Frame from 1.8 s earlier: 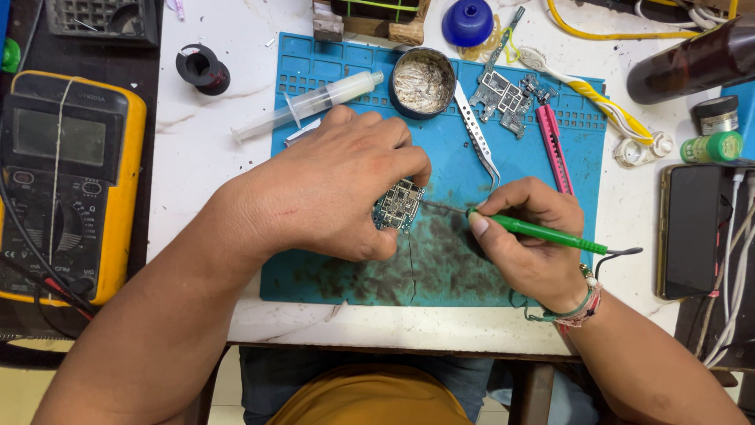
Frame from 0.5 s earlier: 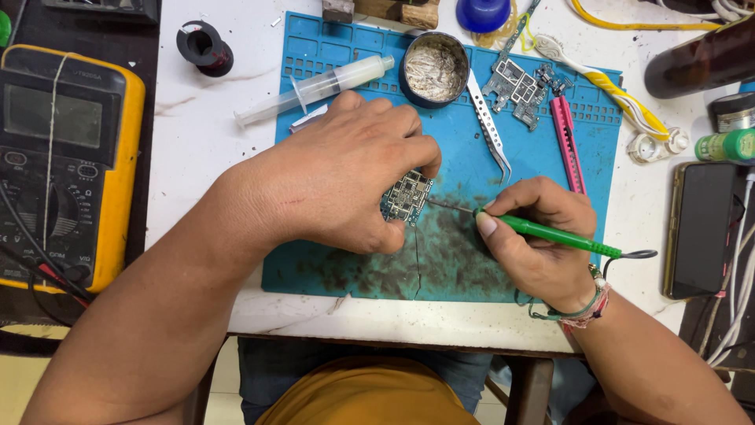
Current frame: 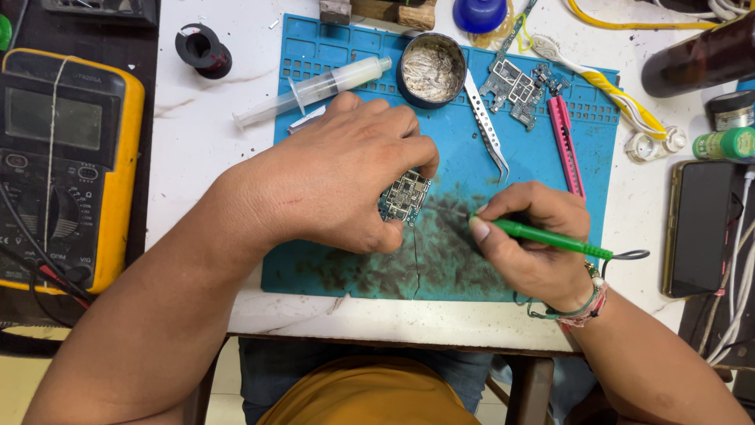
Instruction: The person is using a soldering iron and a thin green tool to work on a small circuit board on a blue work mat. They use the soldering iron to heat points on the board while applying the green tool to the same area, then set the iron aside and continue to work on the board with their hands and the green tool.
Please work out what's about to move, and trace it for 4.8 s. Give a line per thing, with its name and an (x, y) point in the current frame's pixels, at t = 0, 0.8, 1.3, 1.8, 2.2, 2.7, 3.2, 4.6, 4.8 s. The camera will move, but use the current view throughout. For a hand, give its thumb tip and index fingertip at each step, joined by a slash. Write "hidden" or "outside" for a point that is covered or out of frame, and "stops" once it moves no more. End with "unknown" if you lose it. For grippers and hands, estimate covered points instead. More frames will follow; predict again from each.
green-handled soldering iron: (527, 233) (525, 231) (524, 233) (529, 234) (517, 240) (521, 239) (518, 244) stops
right hand: (482, 221)/(489, 216) (479, 219)/(487, 214) (474, 226)/(484, 221) (479, 225)/(487, 220) (469, 232)/(479, 226) (470, 232)/(480, 226) (469, 235)/(480, 228) (468, 244)/(479, 237) (468, 244)/(479, 237)

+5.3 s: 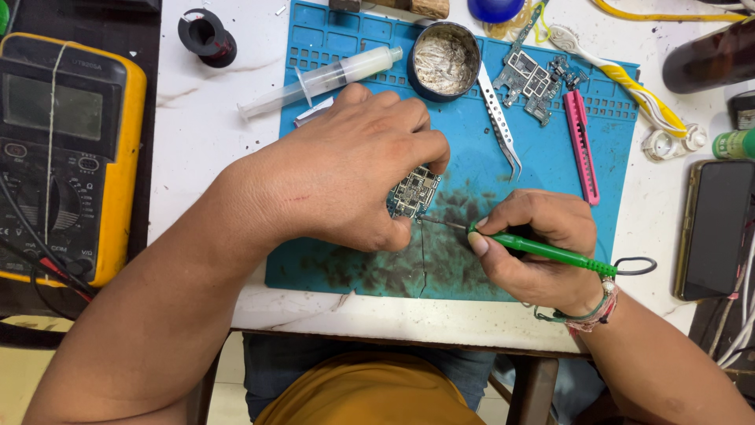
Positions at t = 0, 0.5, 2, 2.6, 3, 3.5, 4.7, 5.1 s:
green-handled soldering iron: (527, 246) (530, 247) (535, 244) (544, 243) (540, 243) stops

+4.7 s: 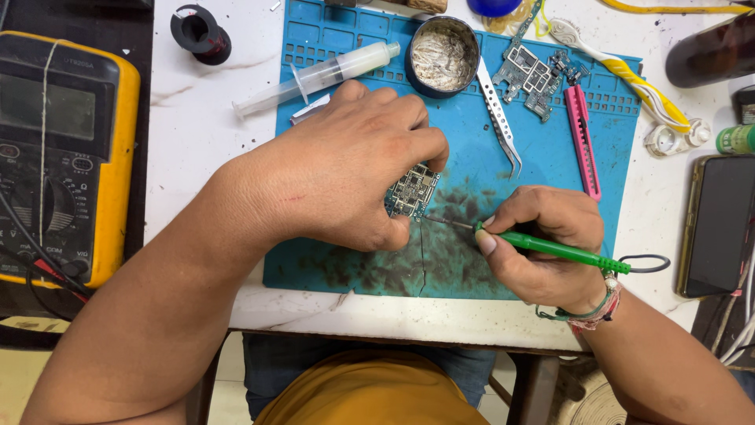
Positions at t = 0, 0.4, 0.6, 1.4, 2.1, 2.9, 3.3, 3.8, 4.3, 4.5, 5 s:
green-handled soldering iron: (538, 244) (536, 243) (538, 244) (536, 245) (544, 244) (553, 238) (562, 240) (552, 237) (546, 236) stops
small circuit board: (410, 189) (409, 190) (411, 190) (410, 191) (408, 190) (387, 202) (404, 205) (412, 215) stops
left hand: (389, 231)/(428, 171) (388, 232)/(430, 170) (391, 232)/(430, 172) (390, 232)/(428, 172) (388, 231)/(426, 172) (370, 233)/(393, 168) (392, 238)/(396, 165) (401, 251)/(411, 194) stops
right hand: (486, 234)/(499, 231) (485, 234)/(498, 231) (486, 234)/(498, 231) (484, 233)/(498, 231) (487, 233)/(501, 229) (500, 224)/(513, 221) (509, 221)/(522, 217) (501, 222)/(513, 217) stops

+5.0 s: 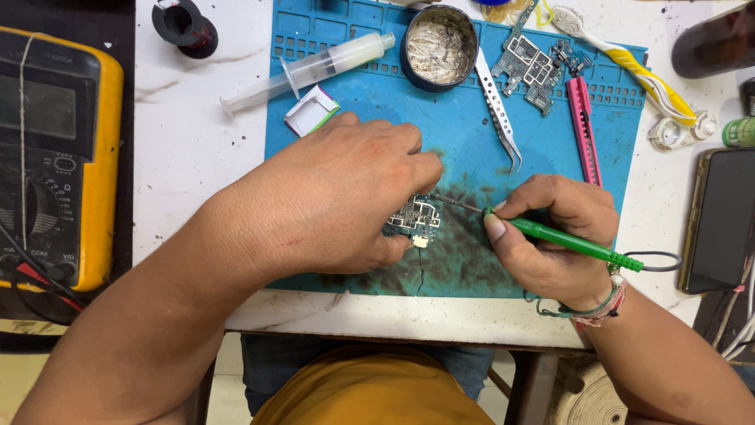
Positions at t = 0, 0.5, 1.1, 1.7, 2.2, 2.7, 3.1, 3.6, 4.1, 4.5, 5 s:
green-handled soldering iron: (546, 234) (548, 234) (542, 238) (541, 239) (562, 236) (562, 238) (549, 250) (544, 249) stops
left hand: (396, 252)/(408, 189) (396, 253)/(407, 190) (396, 253)/(406, 190) (395, 253)/(404, 190) (381, 249)/(412, 196) (400, 259)/(405, 190) (392, 234)/(406, 177) stops
right hand: (495, 218)/(507, 213) (495, 217)/(509, 212) (491, 222)/(506, 218) (490, 222)/(504, 219) (510, 219)/(524, 213) (511, 224)/(523, 217) (497, 236)/(510, 230) (490, 236)/(505, 230) stops

